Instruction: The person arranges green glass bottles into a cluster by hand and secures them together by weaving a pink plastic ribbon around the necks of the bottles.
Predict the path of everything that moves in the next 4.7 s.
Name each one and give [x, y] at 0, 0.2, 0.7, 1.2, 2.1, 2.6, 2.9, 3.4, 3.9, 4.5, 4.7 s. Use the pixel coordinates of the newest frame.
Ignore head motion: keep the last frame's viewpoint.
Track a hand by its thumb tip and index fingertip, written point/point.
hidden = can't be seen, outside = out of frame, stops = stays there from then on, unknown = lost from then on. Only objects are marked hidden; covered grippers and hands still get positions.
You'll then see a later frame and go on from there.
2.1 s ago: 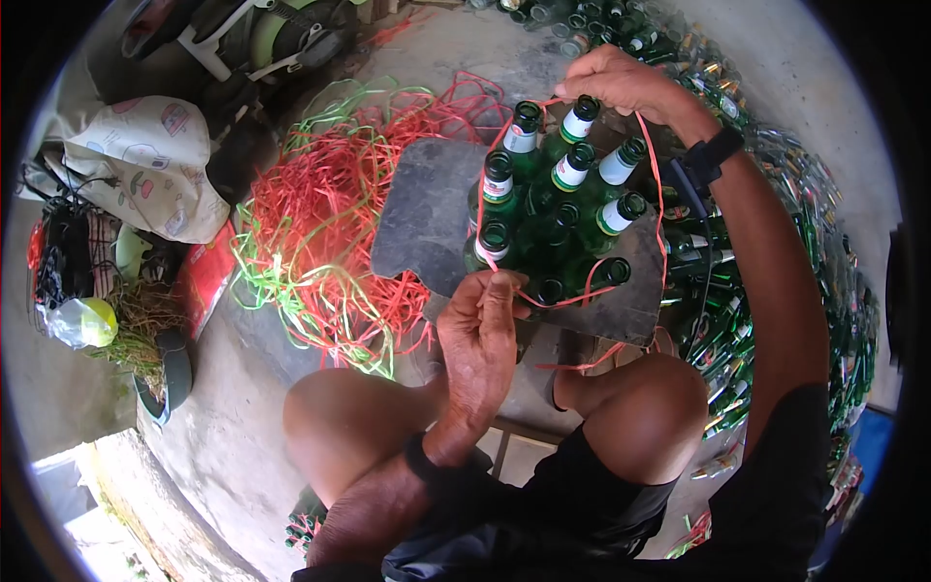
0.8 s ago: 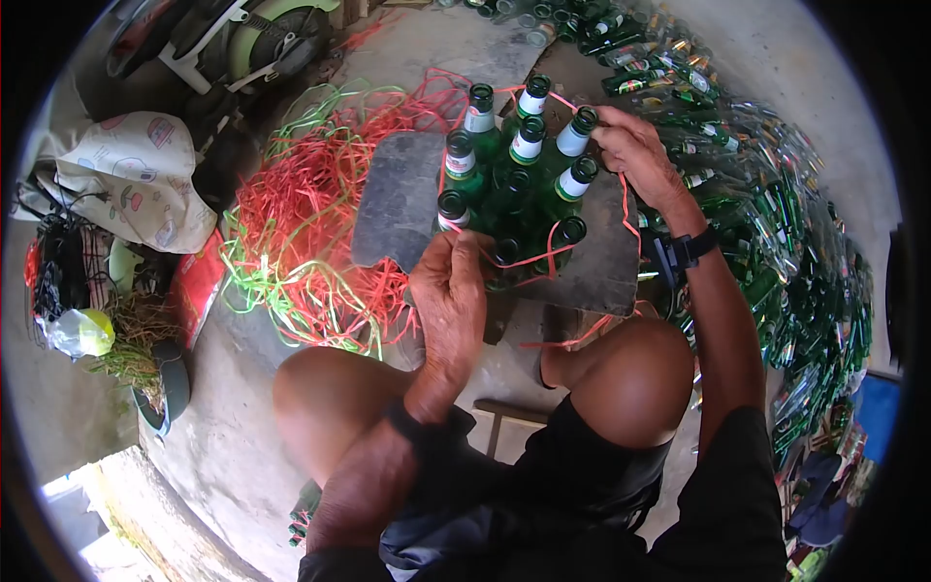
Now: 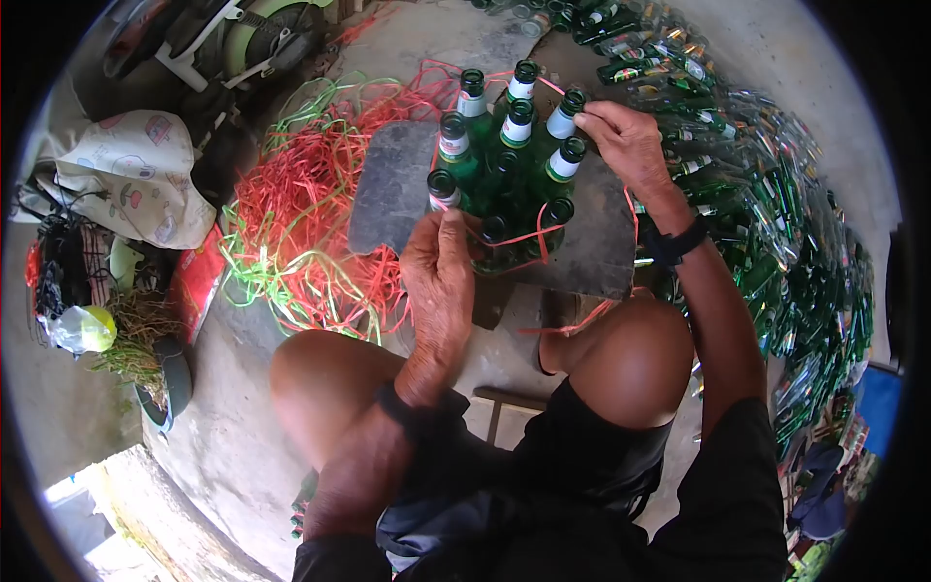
pink plastic ribbon: [448, 208] [450, 214] [483, 236] [486, 239] [493, 239] stops
left hand: [454, 214]/[475, 224] [457, 221]/[471, 224] [509, 274]/[505, 259] [562, 249]/[532, 204] [559, 231]/[538, 198] [561, 231]/[539, 197] [564, 239]/[538, 196] [562, 234]/[547, 210] [562, 229]/[542, 200] stops
right hand: [578, 118]/[582, 115] [578, 126]/[581, 114] [574, 176]/[577, 119] [570, 176]/[581, 122] [586, 191]/[583, 186] [580, 255]/[580, 253] [566, 269]/[569, 267] [551, 223]/[549, 216] [536, 202]/[548, 198] [560, 184]/[564, 183] [579, 192]/[583, 193]

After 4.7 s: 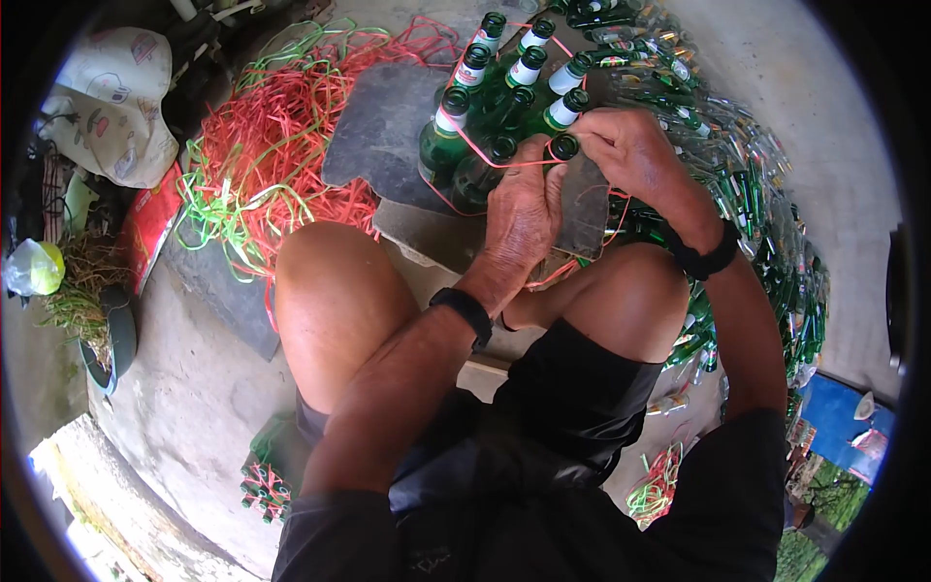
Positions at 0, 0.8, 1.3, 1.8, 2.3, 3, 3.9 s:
pink plastic ribbon: [498, 166] [496, 165] [493, 164] [528, 162] [538, 166] [558, 186] [524, 161]
left hand: [562, 166]/[548, 136] [562, 167]/[545, 135] [544, 189]/[534, 145] [555, 188]/[562, 200] [549, 189]/[558, 196] [543, 182]/[544, 189] [535, 185]/[539, 186]
right hand: [583, 134]/[587, 136] [579, 181]/[583, 182] [563, 204]/[563, 200] [540, 249]/[540, 243] [632, 312]/[638, 314] [830, 417]/[818, 364] [693, 336]/[690, 299]

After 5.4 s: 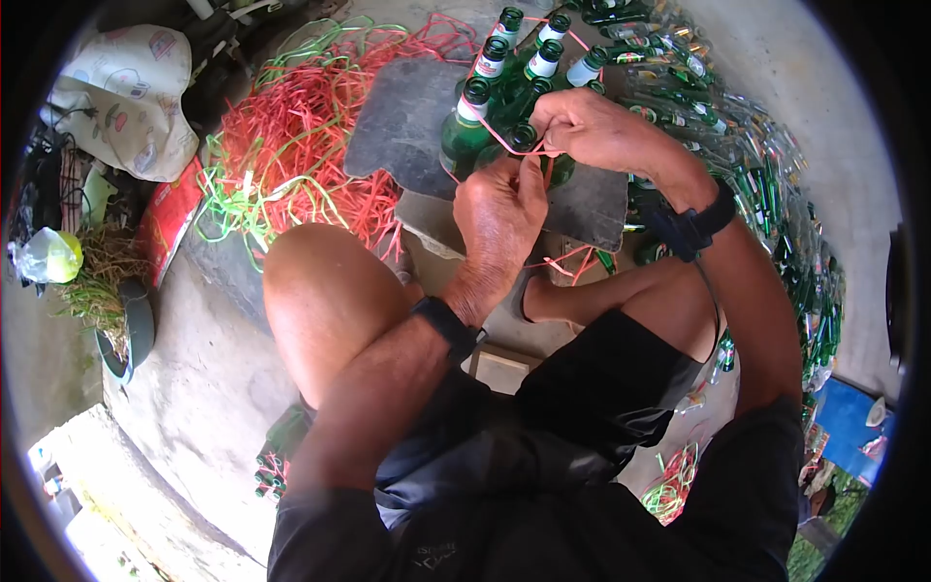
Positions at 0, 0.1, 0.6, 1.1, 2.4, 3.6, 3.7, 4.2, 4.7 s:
pink plastic ribbon: [524, 154] [523, 153] [526, 154] [526, 153] [545, 152] stops
left hand: [535, 158]/[530, 178] [534, 157]/[532, 178] [544, 154]/[549, 175] [545, 158]/[551, 175] [556, 155]/[565, 166] stops
right hand: [552, 145]/[539, 146] [552, 138]/[538, 135] [561, 142]/[552, 137] [562, 134]/[569, 136] [598, 116]/[565, 80] [565, 78]/[559, 88] [560, 77]/[554, 85] [547, 81]/[545, 82] [565, 73]/[557, 83]

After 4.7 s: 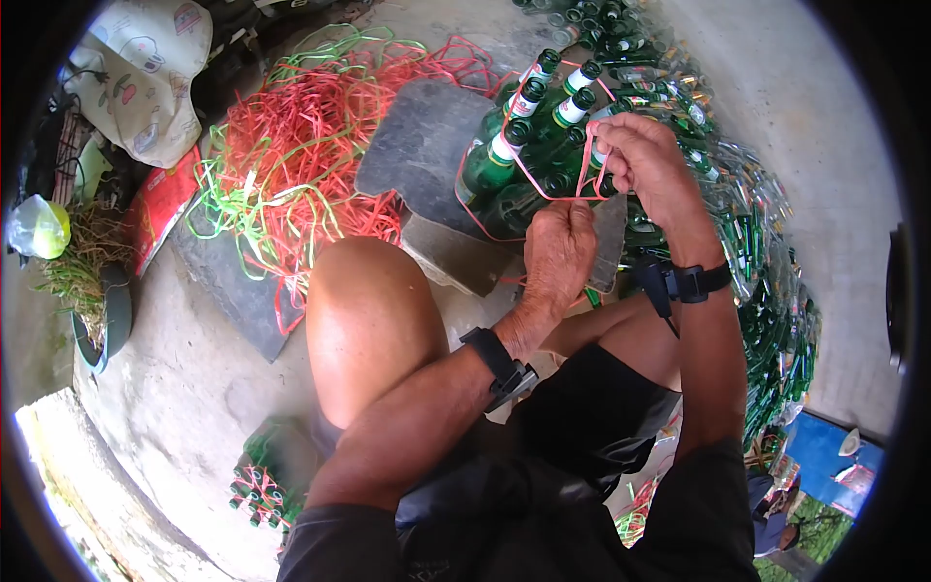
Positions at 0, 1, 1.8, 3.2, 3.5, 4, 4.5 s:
left hand: [578, 202]/[583, 219] [579, 204]/[585, 220] [574, 228]/[580, 244] [564, 258]/[564, 273] [567, 256]/[568, 272] [570, 223]/[578, 248] [576, 210]/[591, 223]
right hand: [601, 128]/[590, 135] [605, 139]/[587, 114] [568, 143]/[563, 124] [576, 151]/[565, 126] [588, 214]/[596, 209] [576, 238]/[589, 245] [613, 223]/[623, 218]

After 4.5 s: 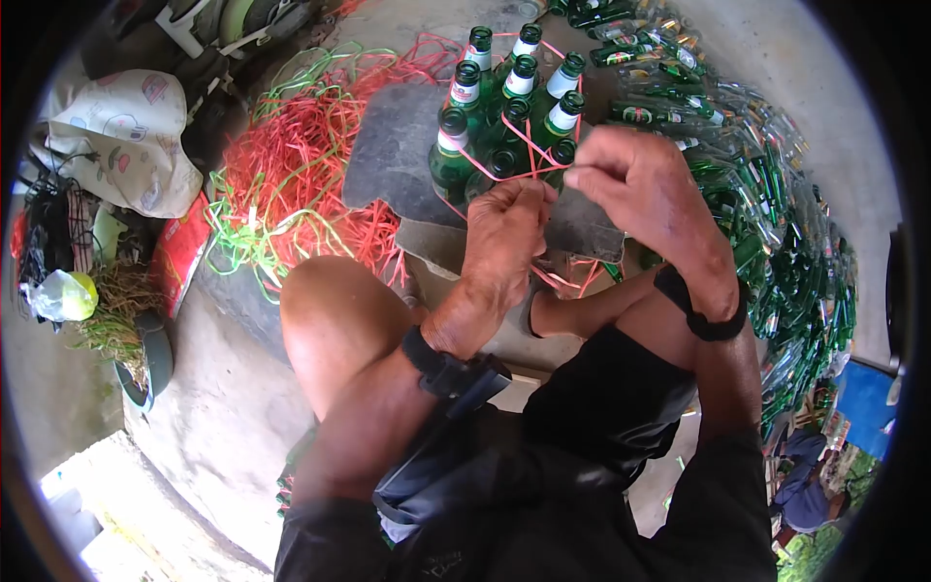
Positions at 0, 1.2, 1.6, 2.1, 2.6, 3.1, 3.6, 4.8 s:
pink plastic ribbon: [531, 172] [523, 170] [522, 168] [528, 147] [526, 152] [519, 155] stops
left hand: [536, 185]/[556, 194] [517, 200]/[525, 208] [511, 201]/[518, 206] [520, 165]/[510, 176] [501, 123]/[492, 127] [494, 132]/[490, 133] [477, 149]/[476, 148] [465, 171]/[468, 174]
right hand: [571, 190]/[583, 183] [542, 166]/[555, 147] [541, 166]/[552, 147] [543, 164]/[547, 150] [537, 166]/[548, 158] [538, 167]/[546, 153] [538, 170]/[545, 157] [538, 170]/[546, 148]

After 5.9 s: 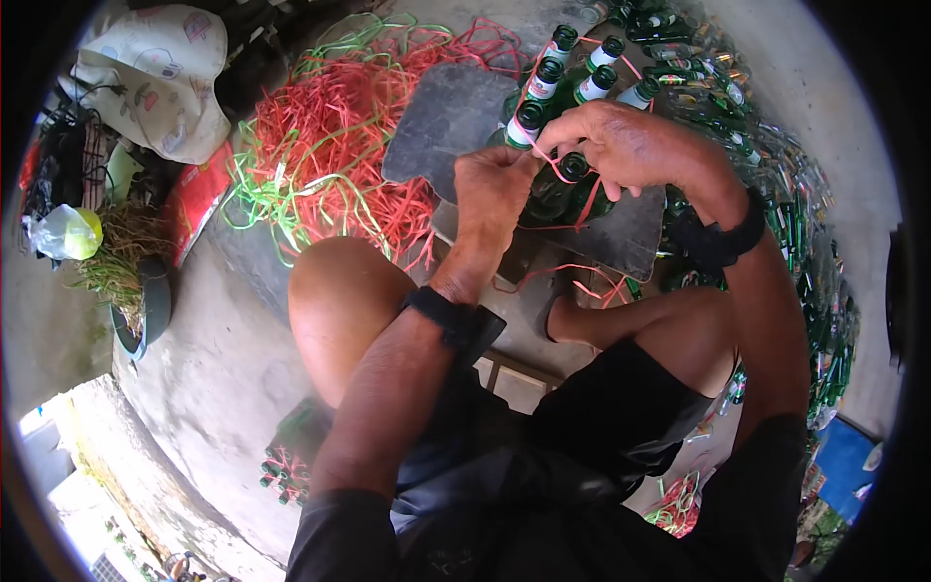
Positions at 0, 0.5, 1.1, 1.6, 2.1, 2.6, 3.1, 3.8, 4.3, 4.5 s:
pink plastic ribbon: [553, 163] [555, 163] [567, 152] [586, 146] [592, 141] stops
left hand: [538, 158]/[535, 163] [538, 151]/[534, 170] [547, 147]/[554, 168] [545, 152]/[559, 168] [546, 153]/[558, 172] [546, 153]/[557, 173] [529, 156]/[537, 161] [523, 152]/[522, 162] [519, 140]/[514, 147] [521, 140]/[514, 141]
right hand: [606, 163]/[553, 161] [594, 150]/[578, 150] [585, 140]/[600, 135] [621, 130]/[632, 123] [617, 103]/[610, 102] [610, 100]/[594, 100] [621, 112]/[607, 123] [610, 179]/[622, 169] [617, 178]/[632, 175] [617, 179]/[632, 176]

